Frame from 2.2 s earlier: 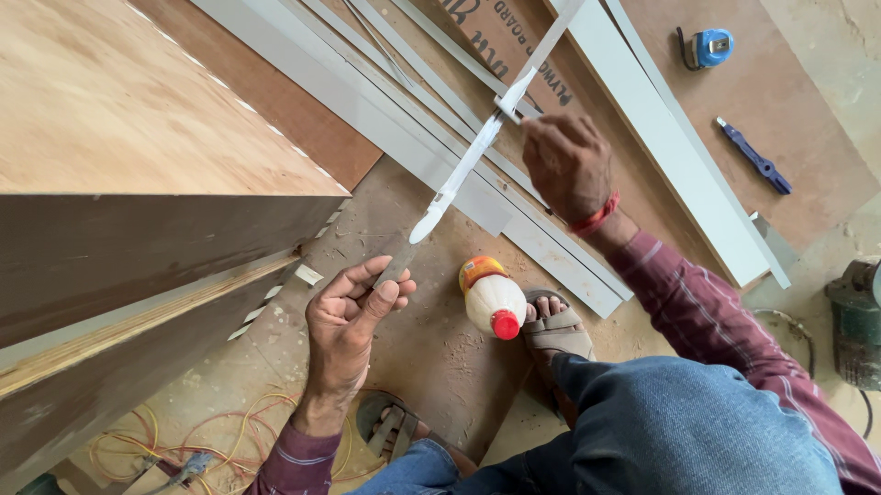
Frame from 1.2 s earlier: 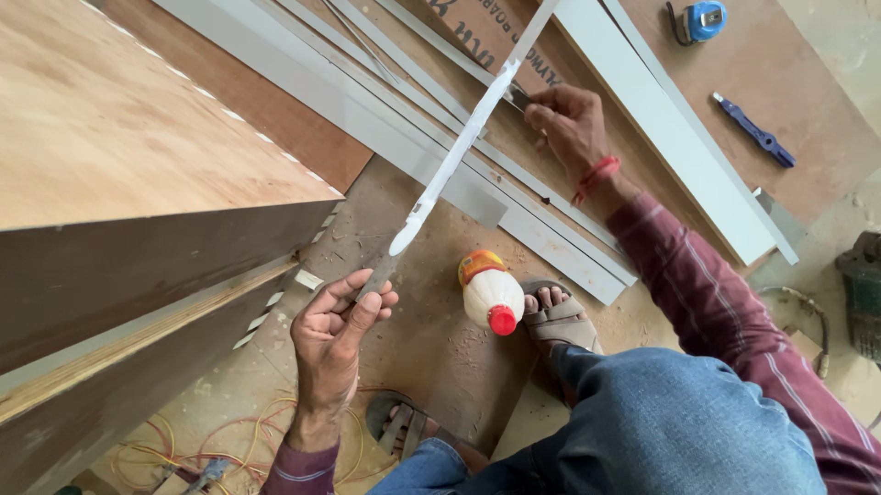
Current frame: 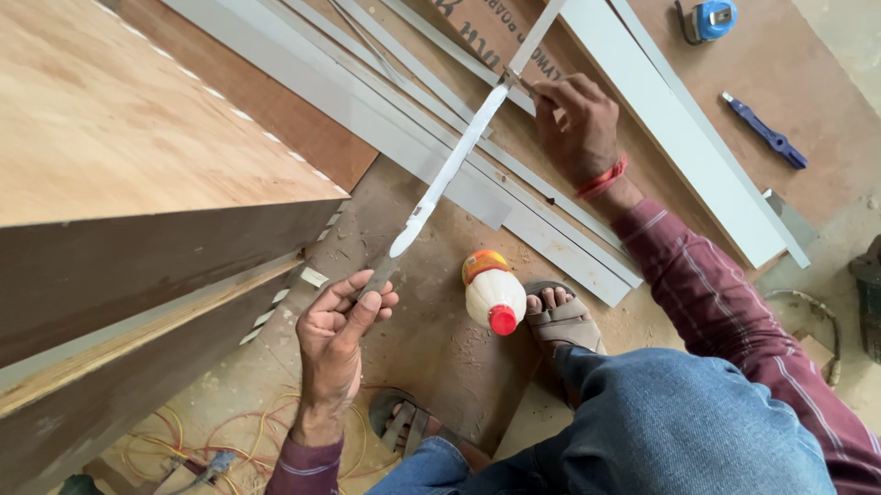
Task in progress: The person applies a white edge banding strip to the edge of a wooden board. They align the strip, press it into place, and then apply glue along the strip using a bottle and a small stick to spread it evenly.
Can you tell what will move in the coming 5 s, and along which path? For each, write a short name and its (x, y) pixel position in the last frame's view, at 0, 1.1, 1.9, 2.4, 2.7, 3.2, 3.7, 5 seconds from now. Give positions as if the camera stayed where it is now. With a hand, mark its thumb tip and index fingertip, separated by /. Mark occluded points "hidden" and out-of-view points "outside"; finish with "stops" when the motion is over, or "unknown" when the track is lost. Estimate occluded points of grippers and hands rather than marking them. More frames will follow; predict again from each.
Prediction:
small flat glue spreader stick: (523, 85) (549, 47) (501, 114) (541, 55) (498, 125) (498, 112) (534, 69) (550, 107)
right hand: (540, 92)/(537, 92) (561, 61)/(557, 55) (521, 131)/(521, 124) (553, 65)/(558, 70) (523, 135)/(522, 132) (515, 126)/(516, 126) (542, 88)/(545, 89) (557, 130)/(553, 122)

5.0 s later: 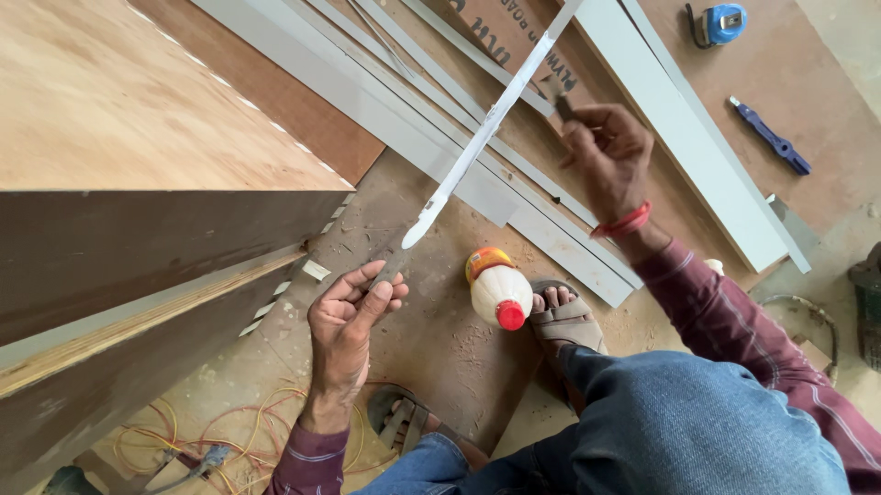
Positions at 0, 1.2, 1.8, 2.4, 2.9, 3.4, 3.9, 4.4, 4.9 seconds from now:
small flat glue spreader stick: (562, 104) (516, 124) (510, 149) (554, 87) (503, 125) (550, 96) (531, 117) (530, 118) (510, 169)
left hand: (385, 287)/(384, 267) (391, 290)/(389, 269) (404, 293)/(401, 270) (382, 288)/(383, 267) (381, 290)/(382, 269) (379, 291)/(379, 269) (383, 291)/(383, 269) (387, 292)/(386, 270) (390, 288)/(388, 267)
right hand: (568, 127)/(564, 120) (530, 126)/(523, 122) (509, 150)/(506, 148) (571, 106)/(568, 97) (515, 143)/(509, 140) (553, 118)/(553, 116) (544, 129)/(545, 135) (542, 137)/(544, 142) (527, 185)/(530, 182)

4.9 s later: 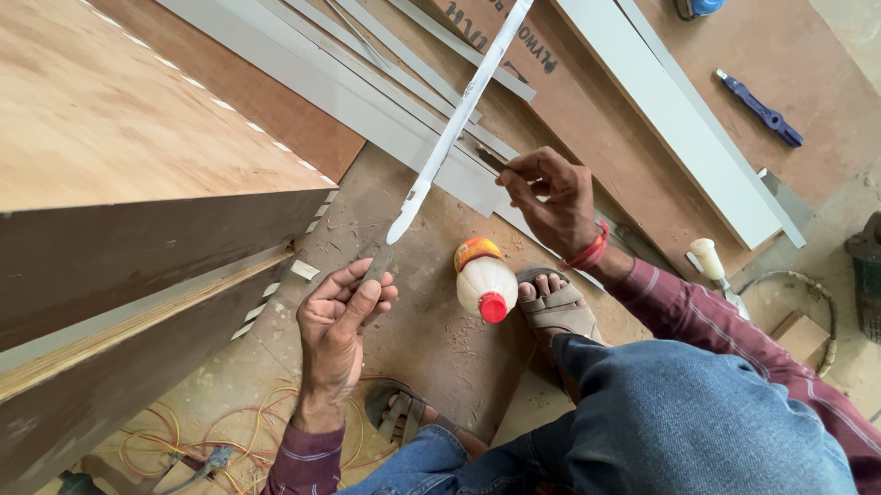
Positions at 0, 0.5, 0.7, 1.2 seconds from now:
long glue-coated edge banding strip: (447, 139) (451, 138) (452, 141) (463, 131)
small flat glue spreader stick: (489, 158) (525, 79) (495, 123) (482, 146)
left hand: (372, 286)/(371, 265) (373, 289)/(373, 266) (378, 289)/(377, 266) (398, 279)/(396, 250)
right hand: (508, 173)/(510, 170) (538, 101)/(536, 102) (517, 141)/(513, 141) (508, 169)/(506, 163)

